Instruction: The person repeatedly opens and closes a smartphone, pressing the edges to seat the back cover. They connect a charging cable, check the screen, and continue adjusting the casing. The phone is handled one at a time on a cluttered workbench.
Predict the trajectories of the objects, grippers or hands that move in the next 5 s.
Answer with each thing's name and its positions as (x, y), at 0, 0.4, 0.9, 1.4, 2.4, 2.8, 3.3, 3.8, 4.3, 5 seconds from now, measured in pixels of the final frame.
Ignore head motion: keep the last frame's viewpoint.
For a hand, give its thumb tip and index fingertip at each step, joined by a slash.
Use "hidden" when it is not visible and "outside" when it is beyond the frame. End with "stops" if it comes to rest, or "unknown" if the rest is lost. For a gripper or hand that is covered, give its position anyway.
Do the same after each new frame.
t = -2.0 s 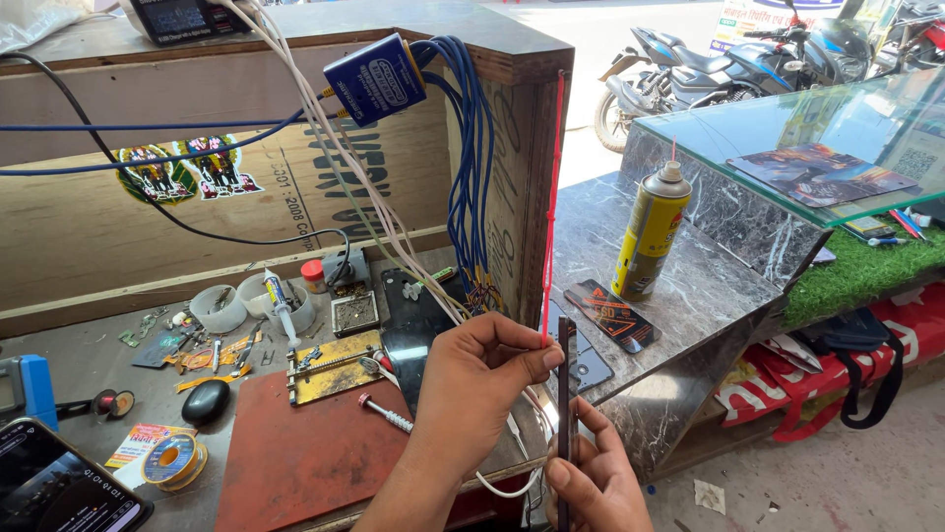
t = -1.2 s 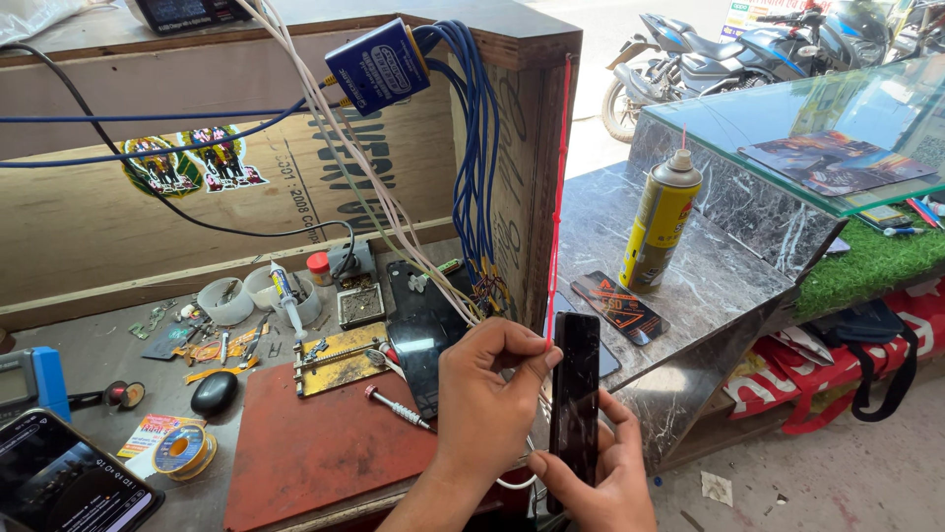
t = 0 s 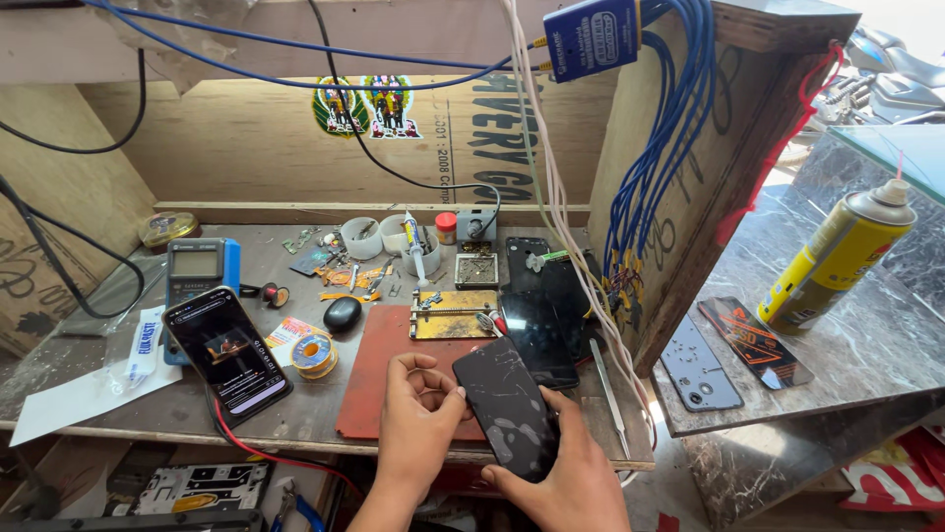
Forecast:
black smartphone with cracked screen: (508, 409) (489, 399) (492, 397) (497, 396) (440, 392) (438, 399) (438, 399) (438, 399) (438, 399) (450, 398)
left hand: (458, 392)/(436, 365) (441, 377)/(440, 373) (442, 373)/(445, 370) (446, 371)/(455, 360) (425, 415)/(416, 394) (491, 453)/(479, 419) (459, 480)/(449, 471) (466, 492)/(455, 479) (463, 472)/(462, 482) (473, 439)/(478, 463)
right hand: (486, 472)/(547, 383) (476, 461)/(531, 375) (471, 456)/(529, 374) (475, 450)/(536, 375) (443, 439)/(466, 359) (513, 446)/(507, 422) (721, 350)/(727, 341) (693, 313)/(699, 308) (733, 352)/(729, 347) (522, 454)/(517, 433)

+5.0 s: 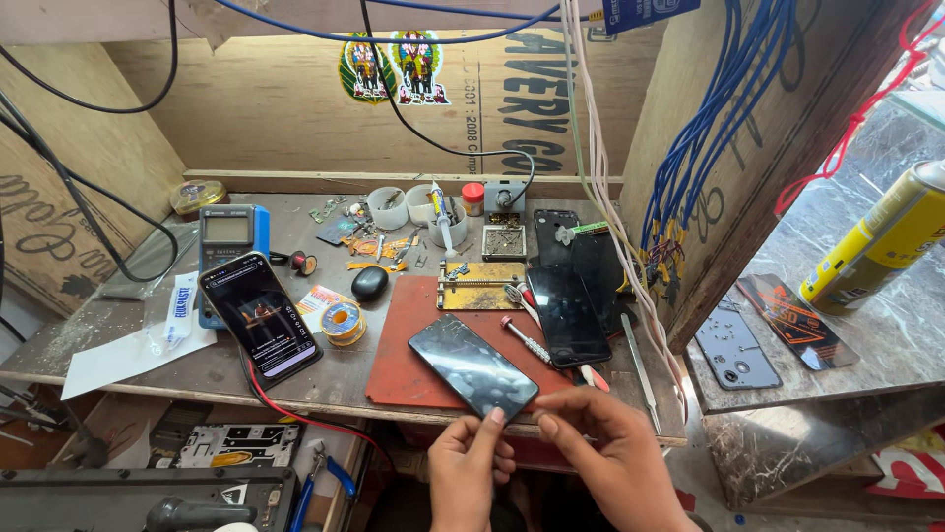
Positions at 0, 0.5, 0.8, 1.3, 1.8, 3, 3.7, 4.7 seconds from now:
black smartphone with cracked screen: (474, 369) (476, 369) (483, 343) (475, 334) (478, 341) (473, 343) (474, 345) (484, 342)
left hand: (497, 410)/(501, 433) (504, 440)/(504, 455) (511, 426)/(500, 437) (426, 355)/(415, 332) (429, 319)/(433, 289) (424, 328)/(427, 296) (429, 325)/(436, 295) (437, 322)/(440, 296)
right hand: (547, 426)/(542, 405) (518, 394)/(537, 341) (477, 394)/(507, 332) (464, 388)/(488, 320) (468, 395)/(511, 316) (467, 399)/(509, 325) (466, 401)/(511, 325) (474, 396)/(516, 323)

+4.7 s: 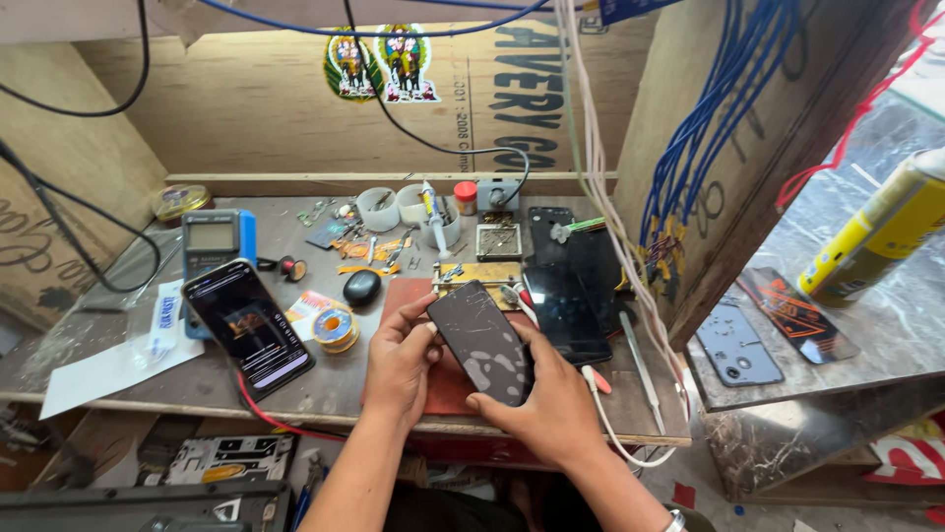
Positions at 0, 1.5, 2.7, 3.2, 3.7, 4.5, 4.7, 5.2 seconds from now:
black smartphone with cracked screen: (481, 344) (495, 356) (520, 346) (526, 363) (533, 362) (529, 367) (533, 359) (502, 322)
left hand: (433, 325)/(435, 298) (428, 325)/(411, 306) (455, 381)/(455, 316) (450, 364)/(459, 347) (454, 363)/(460, 359) (467, 398)/(493, 338) (473, 402)/(506, 350) (472, 393)/(475, 330)
right hand: (473, 401)/(514, 324) (498, 421)/(524, 328) (549, 307)/(558, 291) (550, 313)/(560, 304) (549, 309)/(561, 297) (528, 309)/(535, 286) (523, 293)/(519, 267) (520, 318)/(524, 287)

